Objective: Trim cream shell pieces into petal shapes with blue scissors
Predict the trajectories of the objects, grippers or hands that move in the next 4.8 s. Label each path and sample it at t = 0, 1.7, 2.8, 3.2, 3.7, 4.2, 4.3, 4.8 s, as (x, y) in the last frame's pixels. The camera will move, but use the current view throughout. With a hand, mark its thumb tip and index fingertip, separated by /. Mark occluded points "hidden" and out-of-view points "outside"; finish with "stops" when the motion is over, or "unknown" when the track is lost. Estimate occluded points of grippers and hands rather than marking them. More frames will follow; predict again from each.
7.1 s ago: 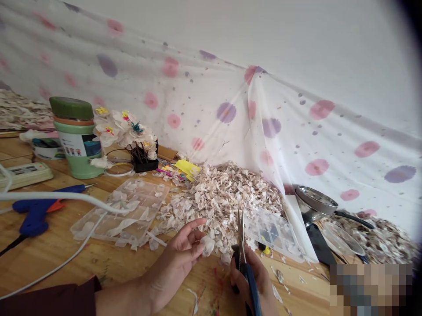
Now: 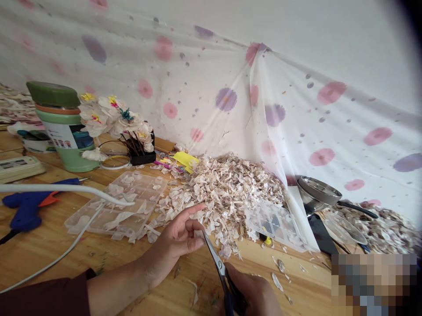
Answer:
left hand: (205, 239)/(203, 207) (204, 248)/(207, 206) (204, 241)/(204, 204) (204, 238)/(202, 202) (206, 237)/(203, 205) (208, 245)/(205, 208) stops

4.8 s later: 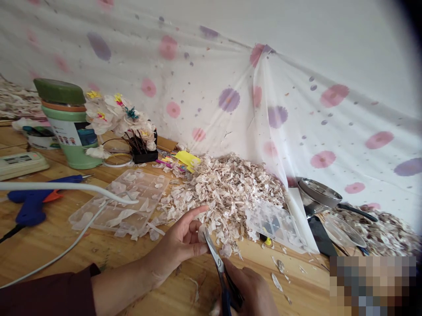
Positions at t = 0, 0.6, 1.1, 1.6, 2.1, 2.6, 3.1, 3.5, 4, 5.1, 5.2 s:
blue-handled scissors: (222, 271) (234, 269) (242, 272) (248, 266) (241, 271) (239, 278) (229, 276) (224, 270) stops
cream shell piece: (202, 233) (207, 246) (216, 283) (221, 270) (217, 283) (220, 283) (208, 245) (209, 237) stops
left hand: (210, 245)/(208, 208) (212, 260)/(212, 214) (214, 299)/(222, 240) (216, 257)/(217, 226) (220, 289)/(223, 258) (226, 287)/(218, 280) (212, 246)/(205, 241) (211, 239)/(206, 234) (211, 242)/(206, 238) stops
right hand: (208, 298)/(213, 271) (219, 284)/(219, 270) (222, 280)/(228, 257) (227, 269)/(233, 255) (222, 277)/(226, 259) (219, 283)/(224, 261) (217, 297)/(221, 285) (223, 281)/(220, 273) (219, 285)/(216, 266) stops

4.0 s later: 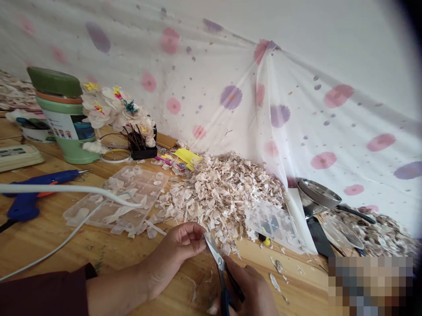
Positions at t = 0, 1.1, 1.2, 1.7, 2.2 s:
right hand: (217, 285)/(214, 266) (217, 289)/(215, 267) (217, 287)/(215, 267) (211, 292)/(213, 275) (210, 304)/(219, 293)

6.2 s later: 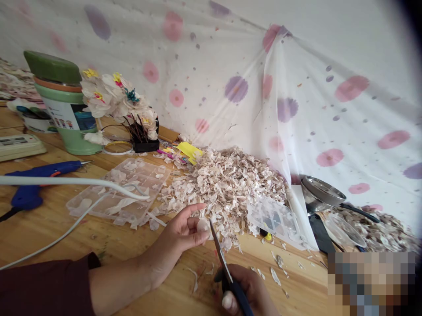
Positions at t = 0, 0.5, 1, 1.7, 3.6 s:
blue-handled scissors: (227, 275) (242, 274) (246, 276) (253, 279) (227, 266)
cream shell piece: (202, 226) (200, 228) (205, 227) (222, 277) (206, 225)
left hand: (211, 230)/(206, 208) (212, 233)/(201, 231) (212, 231)/(203, 224) (231, 277)/(223, 280) (208, 232)/(205, 218)
right hand: (223, 301)/(213, 293) (232, 304)/(226, 279) unknown

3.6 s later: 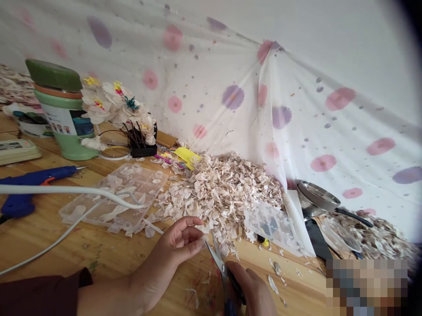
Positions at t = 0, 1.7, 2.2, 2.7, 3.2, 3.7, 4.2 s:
right hand: (222, 283)/(219, 275) (209, 301)/(215, 272) unknown

